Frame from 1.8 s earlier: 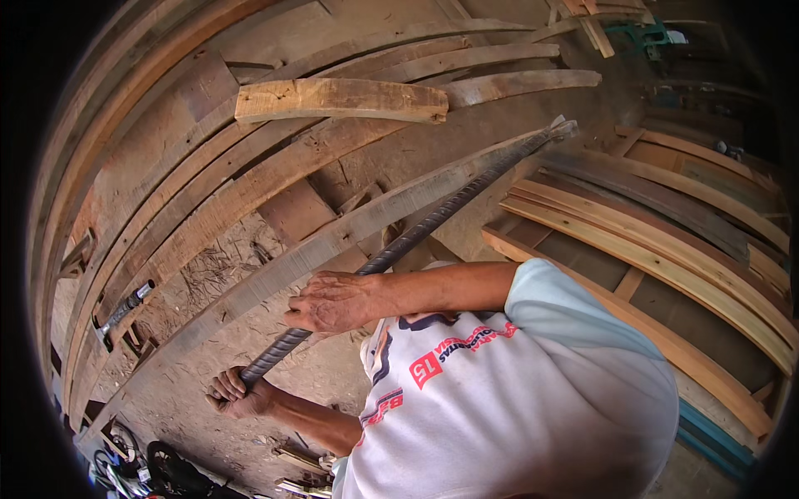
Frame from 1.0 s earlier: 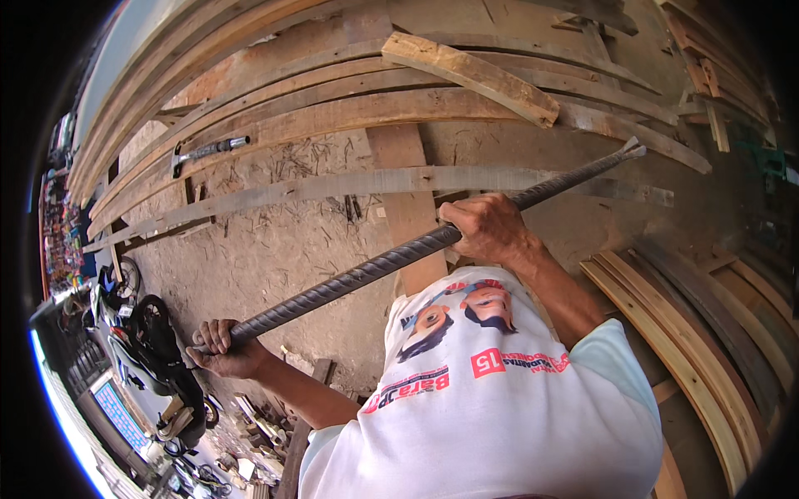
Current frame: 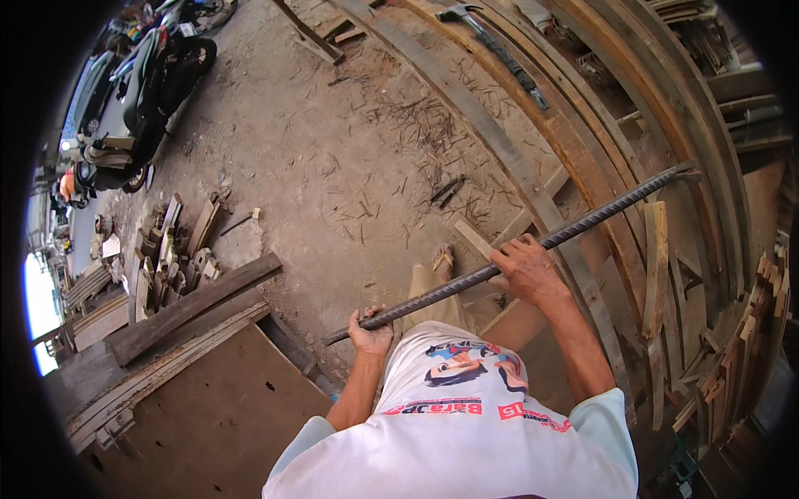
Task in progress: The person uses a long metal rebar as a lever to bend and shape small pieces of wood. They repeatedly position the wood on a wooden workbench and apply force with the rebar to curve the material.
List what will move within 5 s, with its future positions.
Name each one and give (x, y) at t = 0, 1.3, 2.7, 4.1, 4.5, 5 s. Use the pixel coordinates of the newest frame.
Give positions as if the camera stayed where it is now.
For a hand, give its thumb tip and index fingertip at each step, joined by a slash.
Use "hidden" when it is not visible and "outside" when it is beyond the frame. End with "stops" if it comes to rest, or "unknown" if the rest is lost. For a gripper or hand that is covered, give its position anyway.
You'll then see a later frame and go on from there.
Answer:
long ribbed steel rebar crowbar: (512, 261) (521, 228) (548, 233) stops
left hand: (354, 310)/(364, 312) (426, 318)/(424, 287) (254, 164)/(259, 168) (250, 196)/(255, 205) (267, 192)/(271, 199) (272, 193)/(277, 200)
right hand: (491, 277)/(496, 260) (524, 209)/(533, 215) (301, 137)/(319, 132) (339, 57)/(345, 50) (355, 42)/(351, 35) (360, 45)/(356, 41)

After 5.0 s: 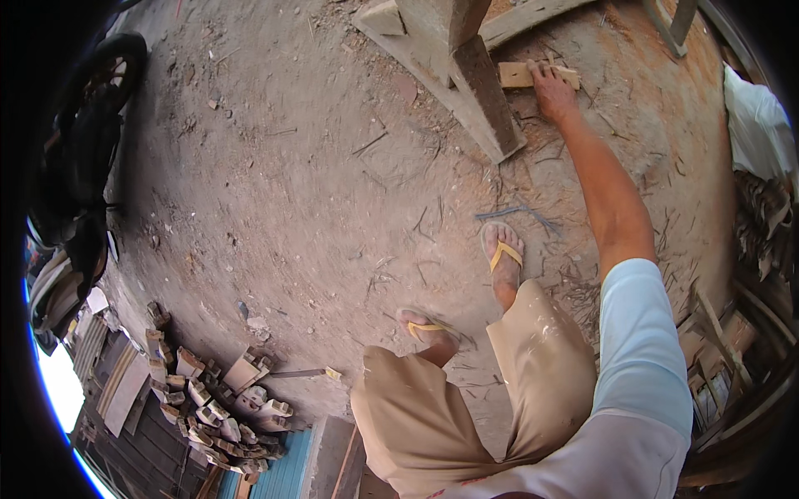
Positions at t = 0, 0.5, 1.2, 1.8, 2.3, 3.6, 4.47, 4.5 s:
long ribbed steel rebar crowbar: outside outside outside outside outside (650, 492) outside outside
short wooden block: (538, 76) (537, 136) (510, 487) outside outside outside outside outside
left hand: (425, 461)/(430, 459) (414, 475)/(419, 472) (302, 459)/(305, 436) outside outside (636, 489)/(638, 471) unknown
right hand: (542, 87)/(534, 68) (521, 155)/(554, 128) outside/(516, 468) outside outside outside outside outside

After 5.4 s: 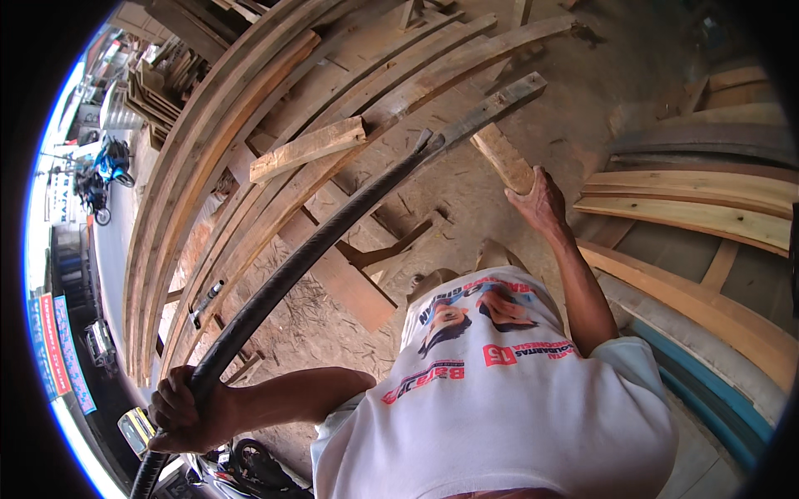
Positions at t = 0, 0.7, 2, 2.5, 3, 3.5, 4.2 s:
long ribbed steel rebar crowbar: (287, 274) (270, 148) (315, 163) (334, 180) (393, 235) (394, 292) (438, 274)
short wooden block: (504, 158) (491, 145) (491, 124) (488, 122) (488, 111) (443, 121) (405, 94)
left hand: (151, 444)/(179, 429) (47, 251)/(100, 236) (123, 230)/(163, 232) (169, 250)/(195, 260) (296, 316)/(311, 320) (331, 388)/(343, 388) (455, 360)/(453, 364)
right hand: (507, 193)/(536, 168) (494, 172)/(514, 148) (493, 152)/(515, 136) (489, 150)/(511, 137) (498, 136)/(506, 90) (470, 129)/(442, 101) (437, 106)/(414, 73)

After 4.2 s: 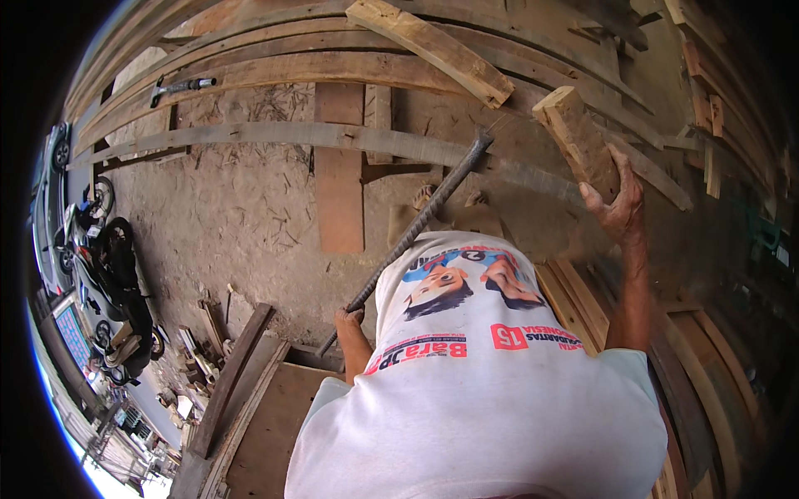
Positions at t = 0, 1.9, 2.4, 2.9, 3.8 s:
long ribbed steel rebar crowbar: (409, 237) (617, 233) (666, 240) (482, 168) (618, 185)
short wooden block: (578, 143) (640, 186) (657, 173) (578, 147) (643, 153)
right hand: (585, 186)/(605, 144) (618, 222)/(635, 200) (642, 207)/(651, 186) (569, 184)/(590, 166) (584, 200)/(658, 171)

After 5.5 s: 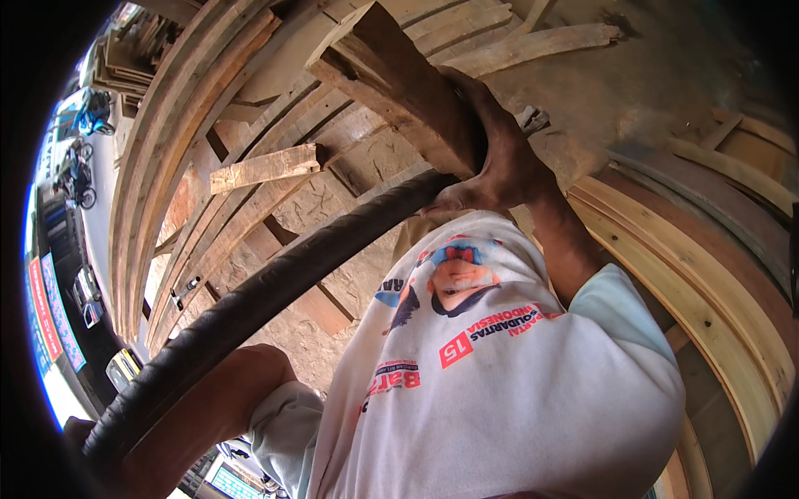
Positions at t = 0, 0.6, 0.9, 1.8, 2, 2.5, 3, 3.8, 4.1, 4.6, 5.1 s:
long ribbed steel rebar crowbar: (306, 262) (413, 323) (408, 339) (500, 329) (474, 326) (430, 315) (406, 280) (386, 253) (376, 241) (348, 240) (317, 225)
short wooden block: (399, 94) (395, 233) (407, 227) (481, 256) (465, 264) (432, 263) (405, 239) (388, 214) (382, 199) (382, 176) (404, 118)
right hand: (427, 212)/(436, 71) (464, 286)/(406, 192) (468, 280)/(419, 193) (529, 270)/(486, 203) (515, 276)/(459, 220) (477, 269)/(423, 223) (449, 259)/(403, 211) (431, 241)/(395, 185) (420, 228)/(391, 171) (422, 213)/(403, 149) (428, 178)/(464, 93)

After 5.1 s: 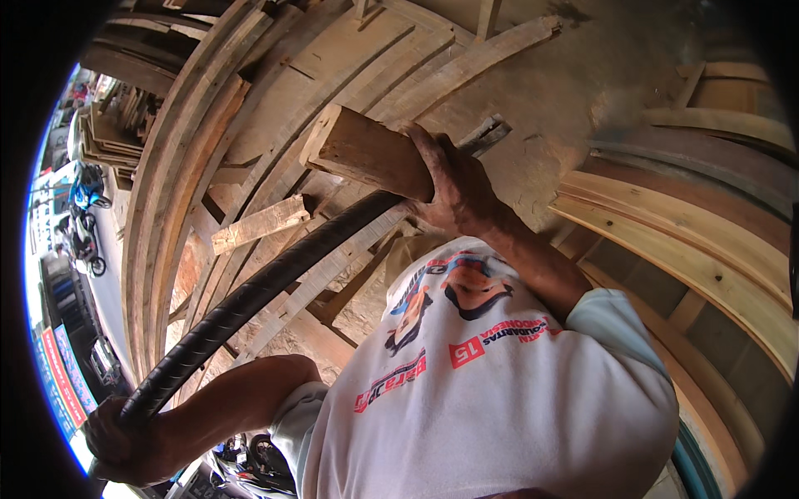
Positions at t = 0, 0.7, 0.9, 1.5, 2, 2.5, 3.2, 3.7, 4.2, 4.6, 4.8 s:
long ribbed steel rebar crowbar: (306, 253) (293, 288) (276, 328) (292, 325) (292, 320) (271, 346) (261, 363) (265, 370) (326, 310) (317, 334) (345, 318)
short wooden block: (368, 153) (386, 165) (411, 156) (396, 163) (381, 171) (371, 196) (257, 338) (269, 337) (298, 325) (265, 305) (274, 147)
right hand: (402, 202)/(411, 120) (409, 208)/(419, 145) (419, 209)/(428, 143) (417, 216)/(418, 143) (411, 221)/(394, 147) (410, 236)/(372, 169) (292, 351)/(260, 319) (298, 344)/(263, 320) (325, 326)/(294, 307) (297, 318)/(267, 286) (293, 177)/(296, 132)

